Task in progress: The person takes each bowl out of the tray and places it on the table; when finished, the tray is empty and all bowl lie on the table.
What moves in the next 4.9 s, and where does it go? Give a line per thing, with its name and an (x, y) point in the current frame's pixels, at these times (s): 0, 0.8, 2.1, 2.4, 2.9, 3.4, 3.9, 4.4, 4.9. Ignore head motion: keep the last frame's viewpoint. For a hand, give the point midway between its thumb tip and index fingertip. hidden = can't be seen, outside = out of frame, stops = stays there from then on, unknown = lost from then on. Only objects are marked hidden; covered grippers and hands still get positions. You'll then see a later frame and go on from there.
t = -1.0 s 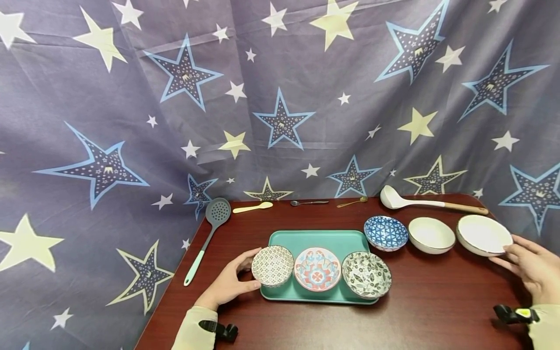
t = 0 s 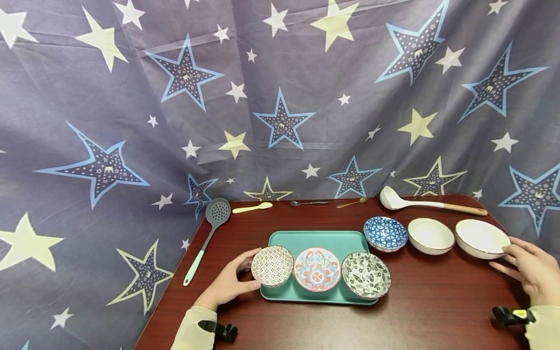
right hand: (496, 236) (505, 232) (396, 238) (382, 248) (375, 256) (372, 258) (369, 262) (370, 262) (374, 259)

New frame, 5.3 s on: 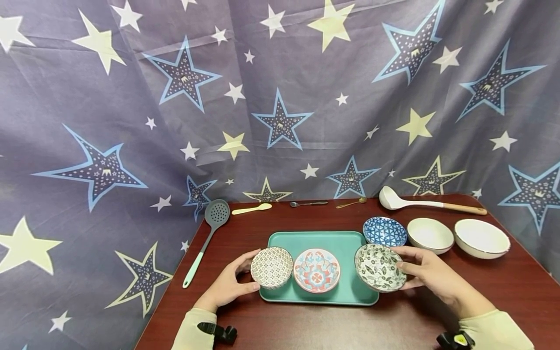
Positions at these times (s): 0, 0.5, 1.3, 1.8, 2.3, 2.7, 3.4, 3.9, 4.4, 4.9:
green floral bowl: (381, 267) (401, 270) (398, 271) (394, 272) stops
right hand: (385, 256) (407, 260) (405, 262) (400, 262) (400, 262) (401, 262) (405, 245) (380, 238) (355, 242) (334, 250)

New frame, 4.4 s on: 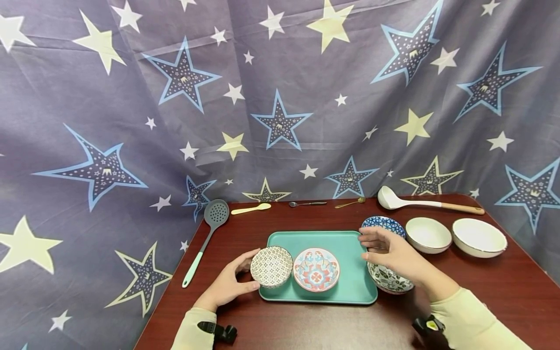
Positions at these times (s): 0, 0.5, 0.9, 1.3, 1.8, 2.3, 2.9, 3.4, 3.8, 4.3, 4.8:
pink and blue patterned bowl: (316, 270) (316, 270) (316, 270) (316, 269) (315, 270) (314, 270) (315, 266) (325, 254) (345, 247) (371, 243) (407, 245)
right hand: (354, 242) (333, 249) (323, 256) (316, 261) (313, 266) (312, 267) (312, 265) (321, 254) (341, 247) (366, 242) (401, 243)

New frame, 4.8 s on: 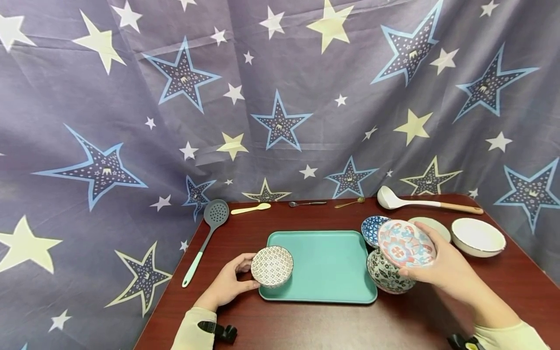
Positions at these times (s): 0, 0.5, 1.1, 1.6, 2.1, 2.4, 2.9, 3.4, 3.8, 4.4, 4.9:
pink and blue patterned bowl: (407, 245) (440, 256) (457, 269) (454, 275) (452, 275) stops
left hand: (256, 268) (256, 268) (256, 268) (255, 268) (255, 268) (255, 269) (256, 269) (256, 269) (257, 269) (254, 278) (254, 281)
right hand: (400, 243) (434, 253) (451, 266) (449, 272) (447, 273) (446, 272) (446, 272) (446, 258) (419, 240) (348, 242) (325, 242)

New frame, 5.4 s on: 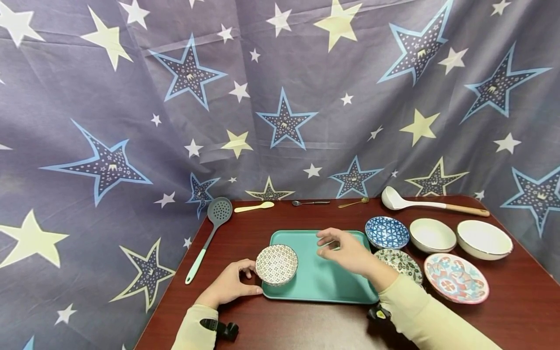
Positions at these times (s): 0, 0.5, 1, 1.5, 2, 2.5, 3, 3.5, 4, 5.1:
brown lattice-patterned bowl: (277, 264) (277, 264) (277, 264) (277, 264) (276, 265) (277, 265) (281, 262) (288, 258) (297, 256) (339, 240)
right hand: (311, 243) (296, 246) (290, 249) (286, 249) (283, 251) (282, 251) (286, 250) (294, 244) (303, 242) (344, 227)

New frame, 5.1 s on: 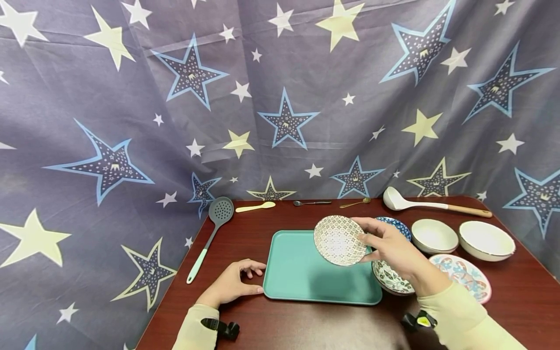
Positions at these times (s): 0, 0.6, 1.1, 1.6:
brown lattice-patterned bowl: (340, 240) (383, 234) (415, 237) (443, 239)
right hand: (345, 227) (389, 224) (423, 230) (456, 235)

